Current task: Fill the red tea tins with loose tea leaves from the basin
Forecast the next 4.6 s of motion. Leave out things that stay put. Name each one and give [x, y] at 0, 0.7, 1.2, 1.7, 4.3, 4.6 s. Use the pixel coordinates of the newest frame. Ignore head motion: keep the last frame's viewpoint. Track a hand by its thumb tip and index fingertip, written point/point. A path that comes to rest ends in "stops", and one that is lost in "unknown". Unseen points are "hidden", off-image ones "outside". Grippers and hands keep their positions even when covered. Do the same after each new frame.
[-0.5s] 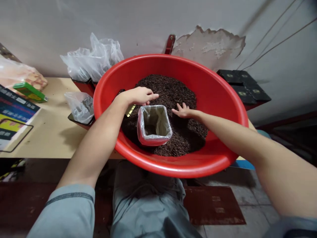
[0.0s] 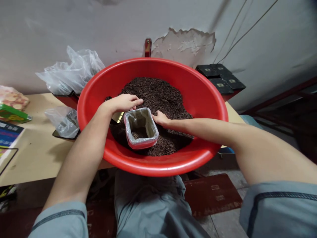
loose dark tea leaves: [161, 124] [145, 101] [139, 114] [170, 124] hidden [158, 124]
left hand: [142, 102]/[138, 107] [132, 111]/[135, 110] [133, 113]/[135, 114] [135, 109]/[135, 108] [137, 110]/[135, 107] [136, 111]/[133, 108]
right hand: [148, 114]/[154, 113] [144, 79]/[147, 91] [129, 110]/[138, 107] [148, 97]/[148, 87] unknown

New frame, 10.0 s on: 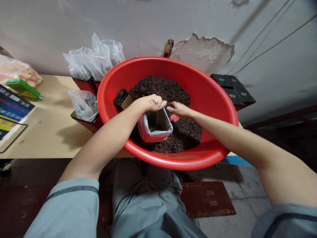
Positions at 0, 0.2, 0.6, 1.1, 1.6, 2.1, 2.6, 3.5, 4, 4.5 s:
loose dark tea leaves: [182, 126] [182, 126] [177, 113] [173, 106] [171, 99] [180, 127] [168, 127] [165, 116] [184, 133] [184, 133]
left hand: [162, 105]/[160, 108] [167, 103]/[161, 106] [174, 96]/[171, 105] [177, 94]/[162, 98] [156, 94]/[151, 97] [146, 101]/[146, 101] unknown

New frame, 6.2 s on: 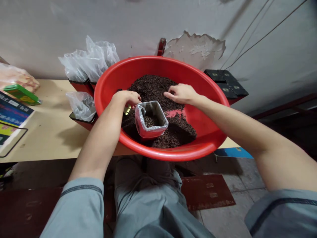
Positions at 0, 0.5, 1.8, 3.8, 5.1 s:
loose dark tea leaves: [176, 131] [176, 131] [155, 93] [172, 98] [175, 132]
left hand: [141, 107]/[142, 103] [139, 107]/[136, 105] [139, 107]/[139, 106] [142, 110]/[138, 108] [140, 108]/[135, 109]
right hand: [163, 95]/[169, 97] [174, 115]/[178, 122] [142, 95]/[149, 90] [166, 83]/[169, 92] [164, 124]/[170, 124]

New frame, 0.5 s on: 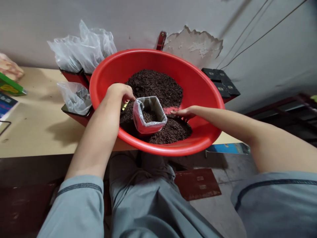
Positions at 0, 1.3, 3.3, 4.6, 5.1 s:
loose dark tea leaves: [173, 129] [154, 87] [172, 93] [171, 128] [170, 118]
right hand: [171, 112]/[174, 119] [142, 88]/[148, 84] [166, 78]/[168, 88] [160, 120]/[166, 120] [160, 112]/[163, 114]

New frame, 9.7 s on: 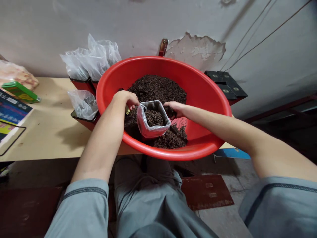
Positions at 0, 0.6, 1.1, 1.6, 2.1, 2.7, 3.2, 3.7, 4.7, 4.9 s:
loose dark tea leaves: [170, 112] [155, 97] [174, 137] [174, 137] [177, 135] [176, 100] [157, 103] [171, 138] [170, 105] [170, 94]
right hand: [163, 103]/[165, 107] [152, 72]/[146, 89] [164, 82]/[165, 90] [175, 116]/[177, 118] [167, 128]/[168, 133] [168, 95]/[171, 100] [150, 84]/[152, 97] [169, 106]/[173, 110] unknown

